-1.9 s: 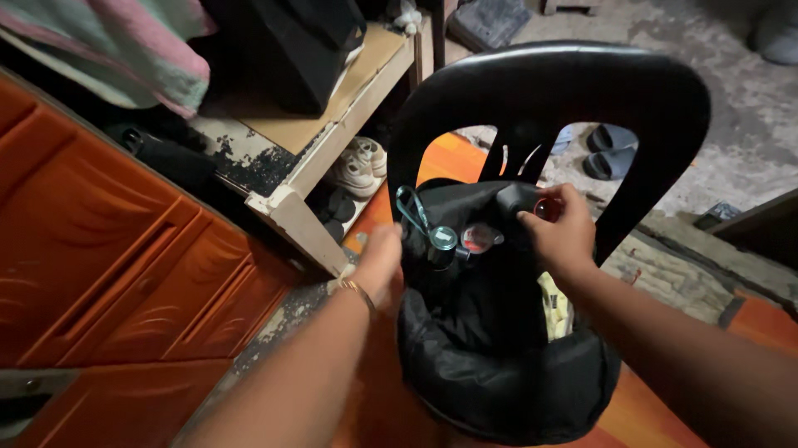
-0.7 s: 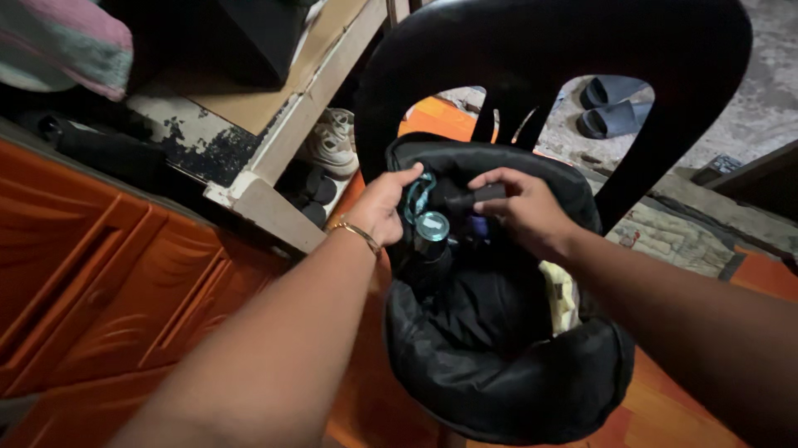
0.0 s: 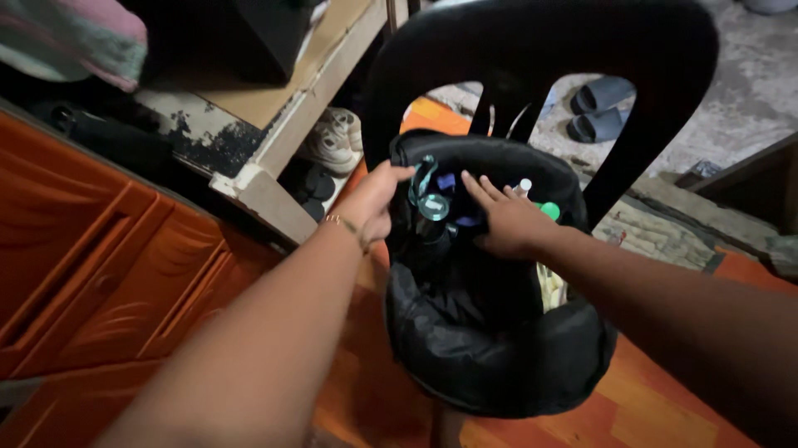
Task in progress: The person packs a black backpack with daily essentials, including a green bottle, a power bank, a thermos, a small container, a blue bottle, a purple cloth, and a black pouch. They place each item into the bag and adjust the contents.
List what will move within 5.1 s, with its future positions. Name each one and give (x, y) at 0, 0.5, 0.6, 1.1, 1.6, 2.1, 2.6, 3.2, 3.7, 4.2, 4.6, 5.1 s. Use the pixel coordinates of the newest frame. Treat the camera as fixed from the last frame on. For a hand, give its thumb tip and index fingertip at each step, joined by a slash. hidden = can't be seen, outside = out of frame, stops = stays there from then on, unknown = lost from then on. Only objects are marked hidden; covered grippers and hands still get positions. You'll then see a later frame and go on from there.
black backpack: (493, 280) (504, 276) (490, 275) (500, 268) (508, 271) (516, 303) (502, 273) (500, 266) (502, 258) (502, 273) stops
small dark gray container: (487, 207) (494, 224) (494, 224) (494, 224) (494, 224) (494, 224) (494, 224) (494, 224) (494, 224) (494, 224) hidden hidden
left hand: (415, 167)/(420, 162) (408, 326)/(404, 327) (421, 319)/(430, 315) (412, 275)/(415, 279) (380, 168)/(394, 181) (437, 168)/(453, 169) (416, 138)/(406, 119) (419, 312)/(430, 309) (416, 326)/(417, 313) (399, 307)/(391, 309) (346, 296)/(350, 284) unknown
right hand: (479, 245)/(465, 176) (596, 282)/(615, 306) (601, 301)/(585, 324) (634, 275)/(632, 283) (626, 189)/(614, 211) (604, 202)/(595, 219) (636, 161)/(628, 153) (609, 325)/(596, 327) (612, 331)/(610, 338) (630, 322)/(632, 322) (640, 267)/(618, 260) (31, 4)/(76, 16)

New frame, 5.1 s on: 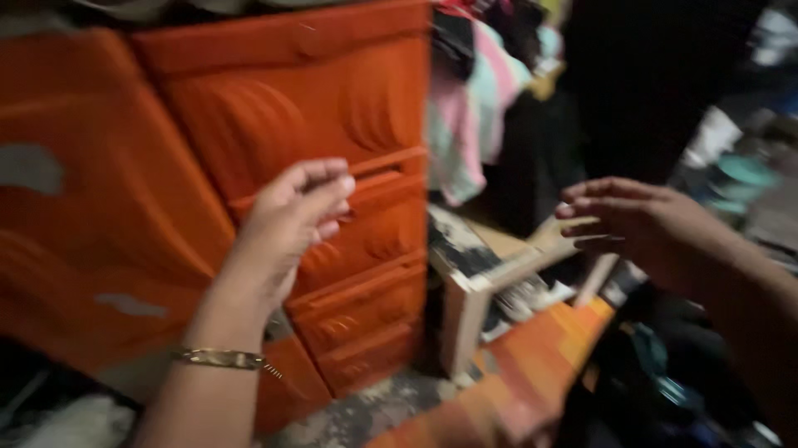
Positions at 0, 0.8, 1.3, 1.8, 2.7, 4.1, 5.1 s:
left hand: (345, 181)/(347, 169) (109, 159)/(1, 26) (67, 79)/outside outside outside outside outside
right hand: (593, 204)/(575, 203) (211, 116)/(246, 8) (293, 2)/outside outside unknown

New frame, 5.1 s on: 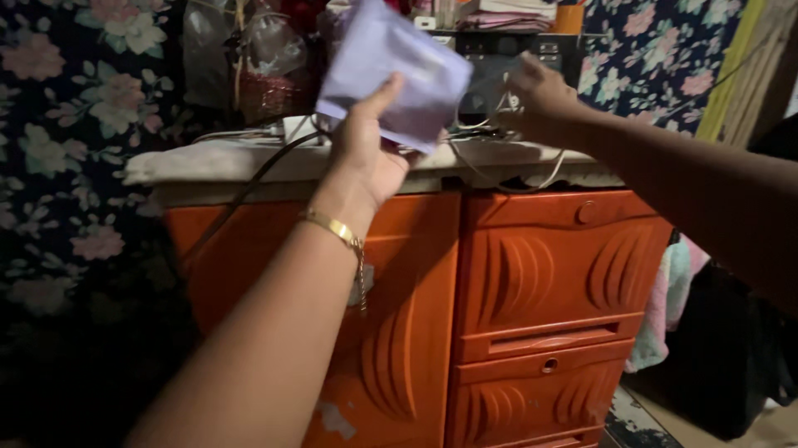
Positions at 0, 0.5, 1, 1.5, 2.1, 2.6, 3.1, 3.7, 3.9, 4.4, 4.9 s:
purple spouted pouch: (393, 77) (567, 228) outside outside hidden outside outside outside outside outside outside
left hand: (399, 79)/(407, 88) (564, 277)/(554, 289) outside outside outside outside outside outside outside outside outside
right hand: (500, 120)/(500, 95) (642, 145)/(592, 155) outside outside unknown

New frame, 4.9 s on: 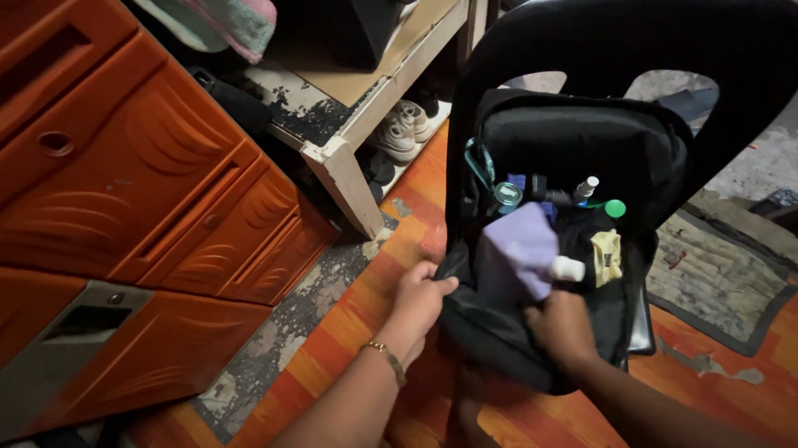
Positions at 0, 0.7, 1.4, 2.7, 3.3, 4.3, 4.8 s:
black backpack: (561, 243) (551, 250) (547, 256) (570, 222) hidden hidden hidden
purple spouted pouch: (521, 251) (501, 265) (506, 274) (506, 274) hidden hidden hidden
left hand: (454, 281)/(451, 281) (449, 289)/(444, 291) (445, 296)/(441, 295) (307, 166)/(312, 150) unknown
right hand: (522, 306)/(538, 304) (497, 313)/(506, 290) (467, 323)/(476, 311) (536, 144)/(533, 140) outside unknown

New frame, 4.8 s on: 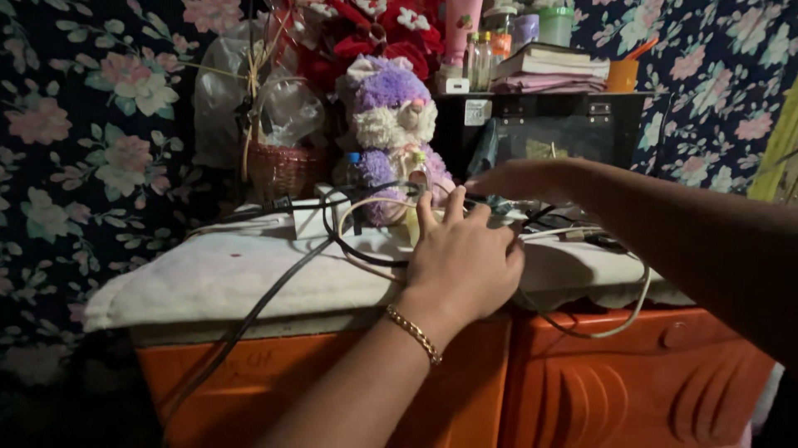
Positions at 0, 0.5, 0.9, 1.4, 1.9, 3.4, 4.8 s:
dark fabric sleeve pouch: (489, 152) (487, 141) (508, 140) (543, 102) (513, 162) (770, 292) outside
white charging cable: (598, 332) (461, 149) (461, 149) (489, 131) (499, 148) hidden hidden
left hand: (515, 245)/(502, 244) (515, 241)/(505, 244) (506, 242)/(499, 189) (489, 242)/(445, 151) (512, 205)/(493, 144) (714, 319)/(696, 270) outside
right hand: (478, 188)/(472, 192) (519, 111)/(502, 115) (557, 118)/(531, 110) (595, 91)/(577, 79) (526, 150)/(522, 153) outside/(778, 320) unknown

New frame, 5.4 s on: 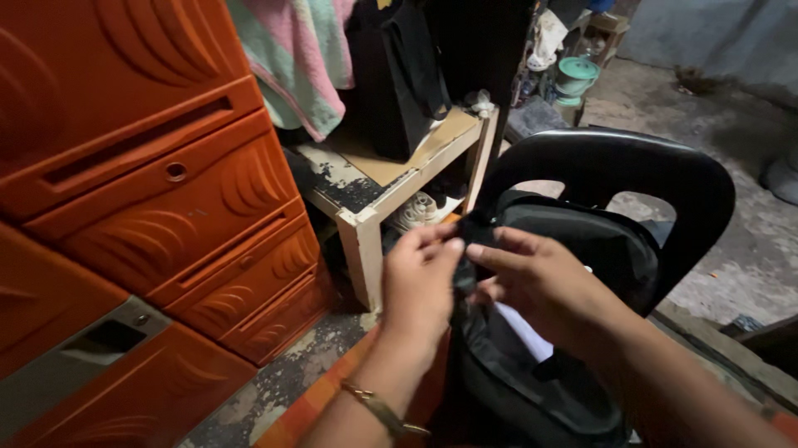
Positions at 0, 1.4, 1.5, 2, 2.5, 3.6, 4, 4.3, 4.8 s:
purple spouted pouch: (526, 333) (523, 336) (523, 336) (505, 328) (583, 295) (634, 413) (619, 419) (616, 416) (612, 418)
dark fabric sleeve pouch: (471, 251) (346, 325) (351, 332) (364, 322) (408, 296) (456, 317) (468, 335) (450, 334) (437, 327)
left hand: (454, 242)/(450, 229) (321, 310)/(326, 315) (322, 314)/(327, 321) (339, 302)/(344, 308) (387, 270)/(390, 278) (430, 296)/(433, 302) (442, 312)/(446, 320) (423, 311)/(424, 313) (412, 305)/(411, 309)
right hand: (491, 247)/(476, 246) (531, 330)/(539, 332) (526, 327)/(534, 336) (523, 337)/(521, 357) (645, 310)/(638, 312) (644, 433)/(639, 427) (629, 434)/(618, 428) (634, 424)/(627, 429) (638, 421)/(644, 417)

